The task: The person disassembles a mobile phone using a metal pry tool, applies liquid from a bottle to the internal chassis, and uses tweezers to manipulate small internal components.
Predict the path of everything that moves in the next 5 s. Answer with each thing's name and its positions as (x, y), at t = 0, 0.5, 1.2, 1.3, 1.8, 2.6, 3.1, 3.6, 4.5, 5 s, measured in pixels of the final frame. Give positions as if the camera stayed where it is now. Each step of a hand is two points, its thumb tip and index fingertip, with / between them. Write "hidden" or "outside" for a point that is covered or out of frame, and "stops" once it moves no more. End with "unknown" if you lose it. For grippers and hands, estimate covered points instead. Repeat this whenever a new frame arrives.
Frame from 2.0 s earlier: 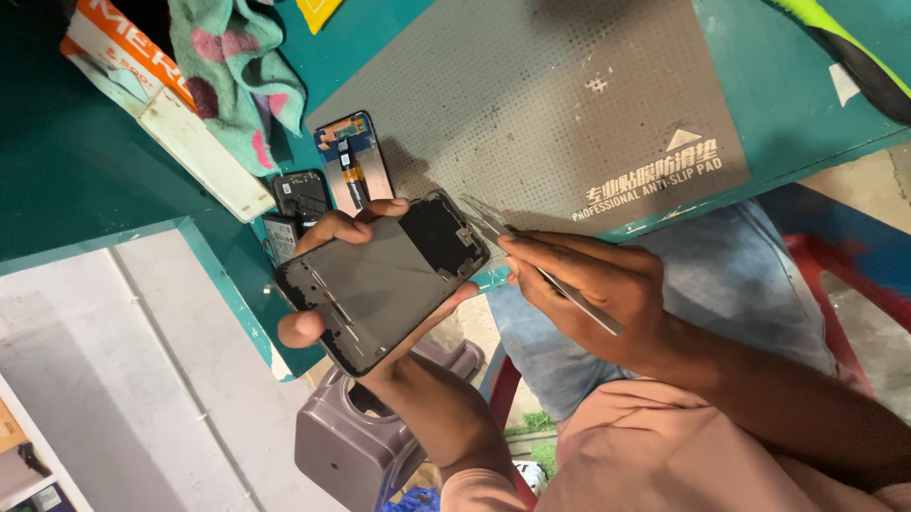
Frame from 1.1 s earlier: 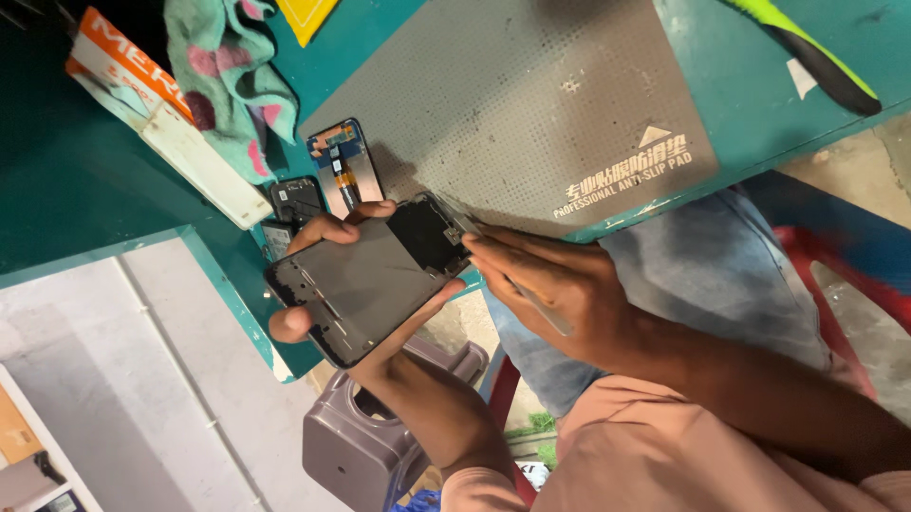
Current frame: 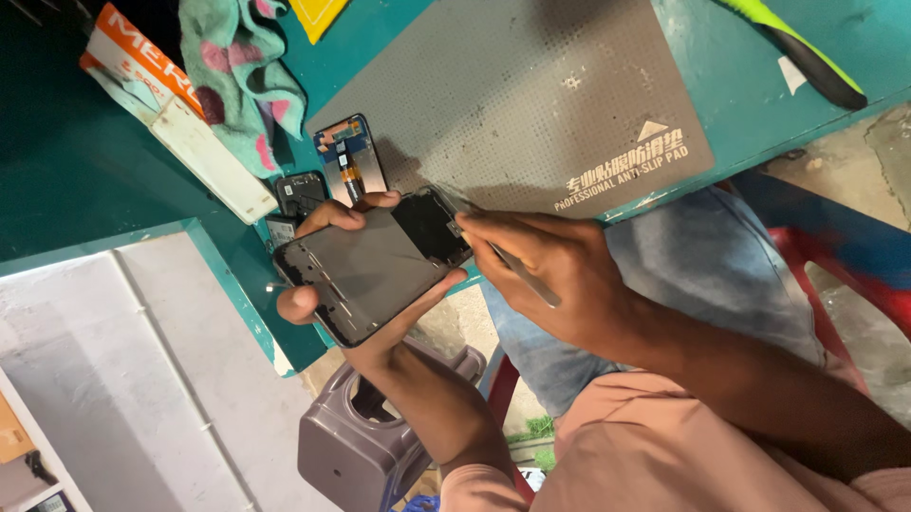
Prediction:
phone chassis frame: (373, 266) (375, 268) (374, 268) (375, 269) (379, 269) (377, 270) (374, 267) (318, 369) (343, 422) (339, 426)
metal tweezers: (498, 249) (503, 252) (499, 249) (505, 254) (520, 251) (540, 270) (571, 268) (490, 159) stops
green and black toothbrush: (776, 26) (776, 26) (776, 26) (776, 26) (776, 26) (776, 26) (776, 26) outside (580, 303) (597, 345)
left hand: (454, 301)/(369, 230) (454, 299)/(363, 222) (446, 303)/(365, 226) (446, 304)/(364, 225) (456, 304)/(369, 227) (427, 305)/(367, 225) (428, 303)/(358, 224) (391, 411)/(268, 333) outside/(282, 381) (379, 502)/(293, 390)
right hand: (481, 252)/(470, 218) (483, 254)/(472, 222) (478, 245)/(468, 215) (485, 252)/(472, 221) (496, 250)/(480, 220) (514, 273)/(500, 241) (539, 271)/(525, 233) (644, 69)/(636, 2) (536, 329)/(465, 344) (539, 354)/(492, 371)

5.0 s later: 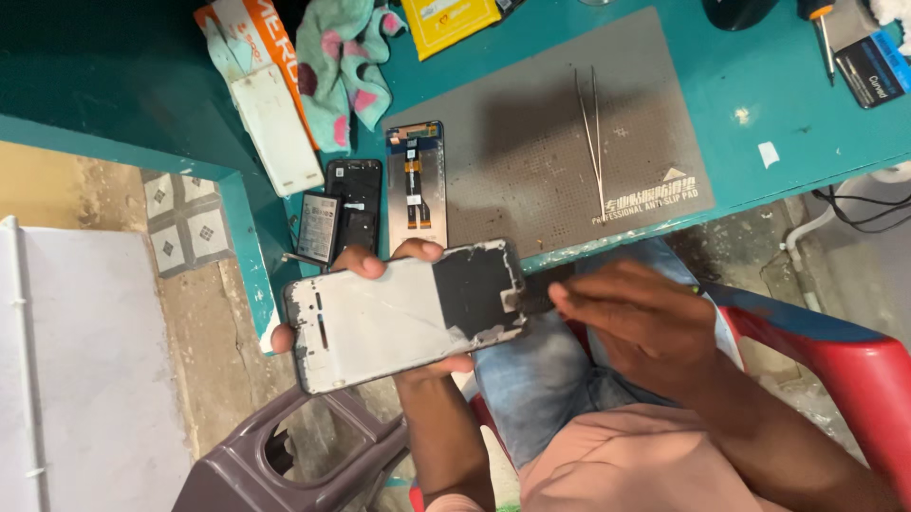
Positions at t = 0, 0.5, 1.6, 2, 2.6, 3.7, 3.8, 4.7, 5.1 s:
phone chassis frame: (404, 316) (432, 314) (427, 312) (411, 310) (425, 305) (410, 349) (408, 360) (409, 416) (413, 406)
green and black toothbrush: (612, 296) (598, 248) (607, 270) (595, 282) (610, 230) (726, 71) stops
dark bottle with yellow label: (739, 11) (739, 11) (739, 11) (739, 11) (739, 11) outside outside (672, 225) (684, 245)
left hand: (419, 399)/(374, 275) (314, 363)/(402, 278) (481, 385)/(325, 330) (475, 375)/(358, 287) (409, 395)/(344, 288) (298, 439)/(359, 327) (293, 451)/(356, 335) outside/(389, 367) (296, 510)/(362, 372)
right hand: (573, 292)/(552, 276) (581, 246)/(559, 230) (568, 282)/(556, 256) (557, 291)/(544, 271) (562, 237)/(555, 221) (725, 7)/outside (733, 1)/outside (671, 232)/(644, 220) (692, 267)/(656, 251)

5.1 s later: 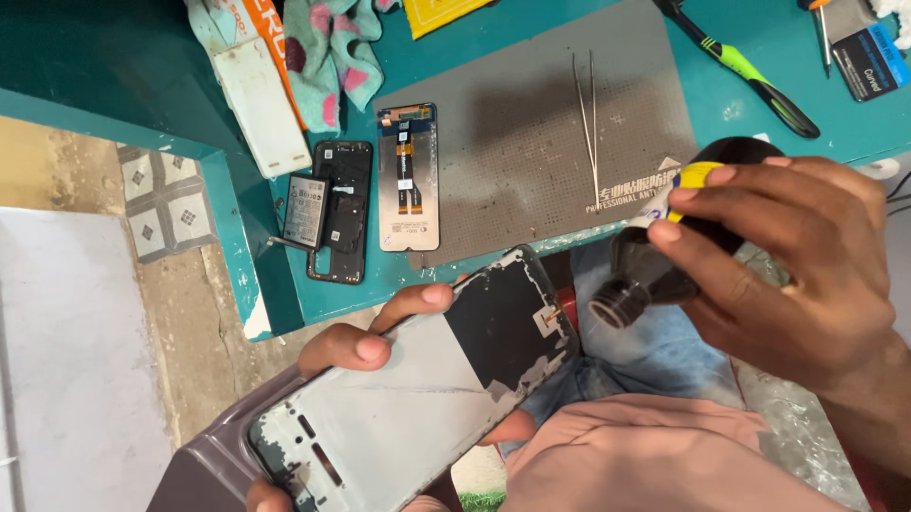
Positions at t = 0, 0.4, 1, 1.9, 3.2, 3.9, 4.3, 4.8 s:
phone chassis frame: (414, 390) (414, 388) (414, 385) (414, 383) (431, 384) stops
dark bottle with yellow label: (693, 225) (693, 216) (698, 209) (701, 210) (727, 198) stops
left hand: (293, 493)/(360, 356) (318, 445)/(376, 342) (288, 433)/(371, 345) (298, 431)/(381, 334) (461, 452)/(388, 330) (519, 473)/(409, 354) (457, 441)/(404, 338) (475, 441)/(410, 335)
right hand: (692, 256)/(660, 236) (670, 243)/(634, 247) (682, 244)/(641, 241) (682, 252)/(637, 250) (695, 237)/(658, 231) (701, 241)/(649, 232) stops

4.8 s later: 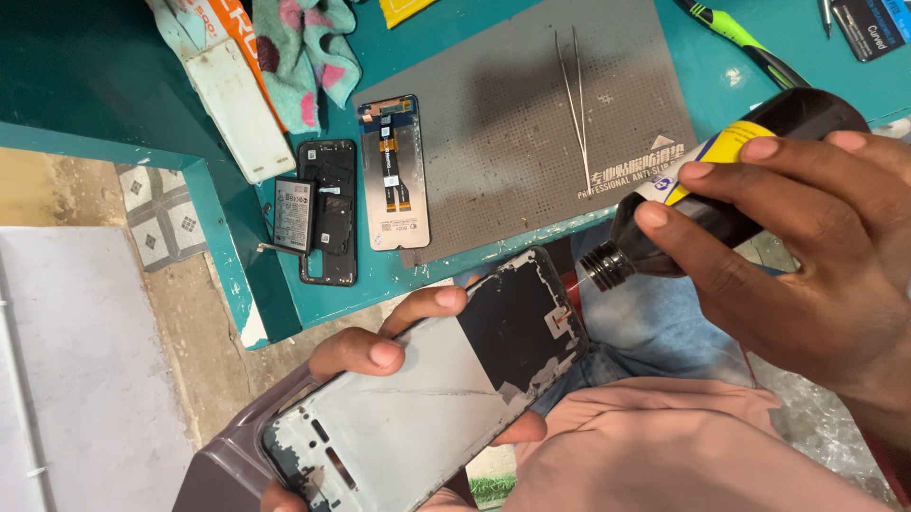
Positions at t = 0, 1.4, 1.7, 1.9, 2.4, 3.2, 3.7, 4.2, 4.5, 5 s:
phone chassis frame: (426, 388) (416, 373) (422, 367) (430, 380) (473, 382) (471, 307) (450, 309) (456, 319) (455, 328) (458, 332)
dark bottle with yellow label: (729, 179) outside outside stops
left hand: (468, 445)/(398, 337) (279, 462)/(378, 317) (425, 444)/(397, 307) (293, 474)/(368, 332) (352, 488)/(424, 331) (363, 401)/(408, 274) (340, 399)/(384, 282) (321, 400)/(387, 291) (379, 429)/(398, 304) (377, 437)/(400, 311)
right hand: (697, 219)/(642, 220) (728, 6)/outside (712, 58)/outside (597, 284)/(632, 256) (628, 288)/(625, 272) (611, 263)/(604, 236) (597, 248)/(569, 251) (605, 260)/(579, 255) (607, 263)/(582, 266) (611, 271)/(587, 281)

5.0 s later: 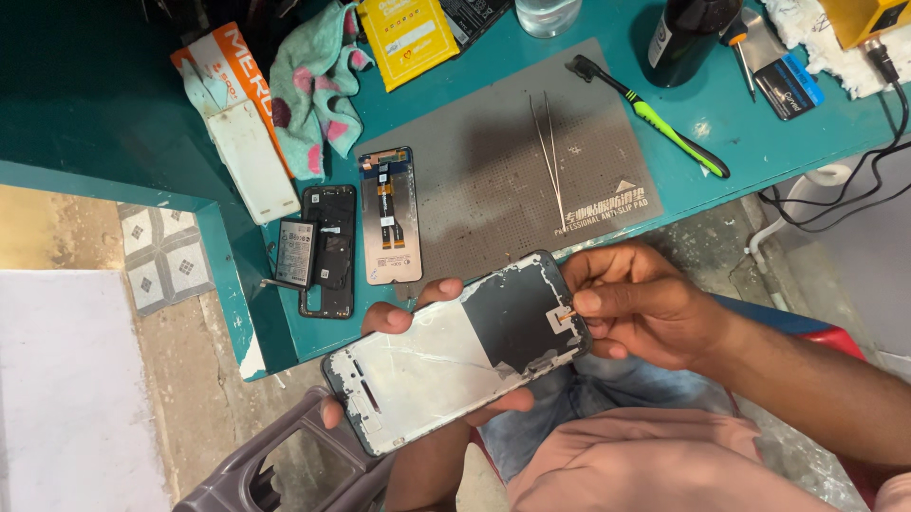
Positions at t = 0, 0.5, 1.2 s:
left hand: (379, 447)/(403, 330) (333, 438)/(399, 336) (347, 448)/(396, 340)

